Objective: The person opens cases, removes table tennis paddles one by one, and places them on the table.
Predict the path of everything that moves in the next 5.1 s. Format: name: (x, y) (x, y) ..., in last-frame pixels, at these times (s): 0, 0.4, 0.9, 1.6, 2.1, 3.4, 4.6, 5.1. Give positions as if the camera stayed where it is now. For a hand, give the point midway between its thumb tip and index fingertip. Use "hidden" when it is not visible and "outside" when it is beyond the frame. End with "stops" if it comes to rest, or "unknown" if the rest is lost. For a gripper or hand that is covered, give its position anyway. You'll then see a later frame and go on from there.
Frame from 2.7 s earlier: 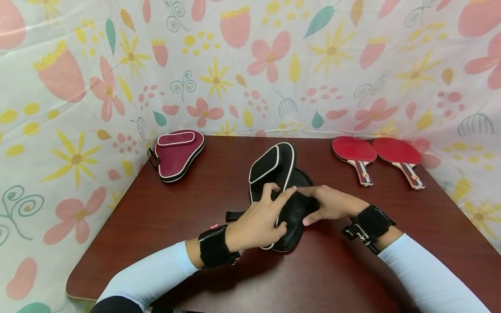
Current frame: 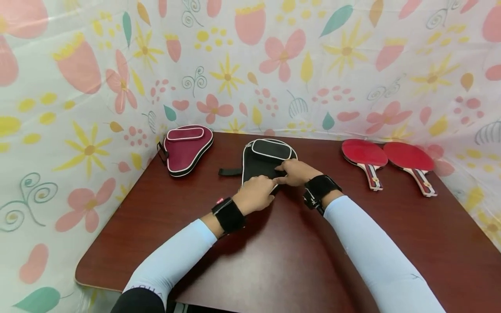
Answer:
maroon paddle case with white trim: (186, 149) (186, 149) (186, 147) (184, 167) (186, 198) (232, 238) (295, 250) (319, 251)
left hand: (279, 192) (234, 165) (204, 154) (200, 176) (196, 219) (218, 279) (271, 280) (292, 272)

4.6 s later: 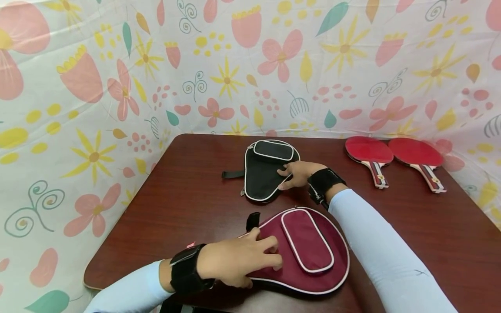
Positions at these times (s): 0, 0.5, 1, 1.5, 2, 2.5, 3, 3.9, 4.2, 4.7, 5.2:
black paddle case with white trim: (268, 168) (268, 168) (268, 168) (268, 168) (268, 168) (268, 168) (269, 168) (264, 166) (249, 164) (212, 159) (192, 156)
maroon paddle case with white trim: (296, 251) (321, 252) (319, 251) (318, 249) (312, 236) (310, 237) (306, 237) stops
left hand: (272, 282) (294, 273) (292, 272) (293, 270) (291, 258) (304, 233) (291, 178) (286, 179) (272, 175) (235, 168) (213, 164)

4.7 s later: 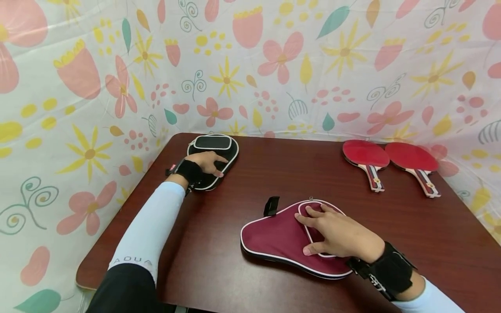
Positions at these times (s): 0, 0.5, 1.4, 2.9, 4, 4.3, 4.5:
black paddle case with white trim: (211, 159) (191, 156) (186, 155) stops
left hand: (233, 169) (211, 164) (239, 157) (311, 259) stops
right hand: (307, 234) (307, 234) (308, 234) (314, 200) (320, 202) (328, 198) (323, 202)

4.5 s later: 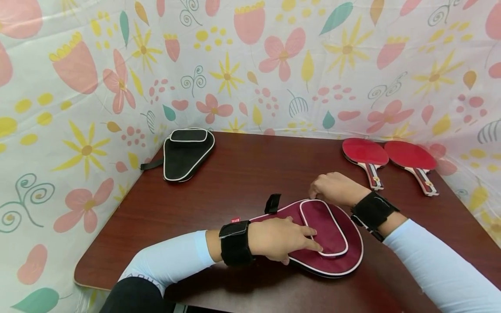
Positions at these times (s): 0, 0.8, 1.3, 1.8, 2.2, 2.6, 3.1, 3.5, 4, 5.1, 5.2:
maroon paddle case with white trim: (307, 237) (307, 237) (307, 237) (308, 237) (303, 232) (300, 230) (300, 230) (301, 230) (298, 229) (293, 232) (292, 232)
left hand: (311, 260) (311, 260) (312, 260) (312, 259) (309, 254) (308, 250) (308, 251) (309, 251) (309, 250) (296, 271) (299, 270)
right hand: (324, 201) (316, 202) (332, 201) (345, 210) (341, 205) (342, 204) (353, 216) (359, 226) (355, 222) (323, 189) (319, 188)

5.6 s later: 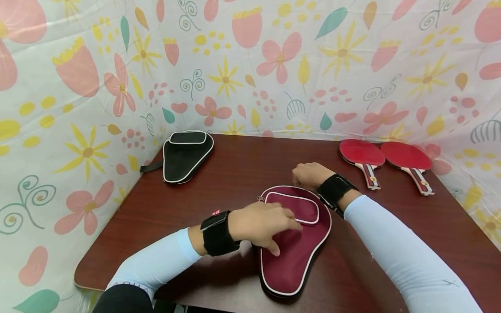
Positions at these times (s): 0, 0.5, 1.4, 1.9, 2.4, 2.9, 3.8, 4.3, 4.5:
left hand: (298, 247) (301, 243) (300, 243) (301, 244) (301, 244) (302, 245) (311, 248) stops
right hand: (311, 185) (306, 189) (328, 196) (338, 207) (342, 213) (330, 203) (302, 192) (305, 194) (308, 197)

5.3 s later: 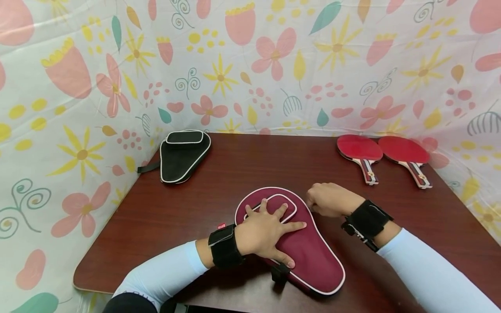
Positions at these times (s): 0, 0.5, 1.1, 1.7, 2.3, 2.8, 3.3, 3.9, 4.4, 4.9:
maroon paddle case with white trim: (287, 237) (287, 236) (280, 237) (277, 233) (277, 233) (276, 232) (277, 233) (277, 240) stops
right hand: (324, 211) (326, 218) (313, 207) (303, 202) (312, 208) (321, 217) (332, 227) (322, 216) (308, 202) (303, 199)

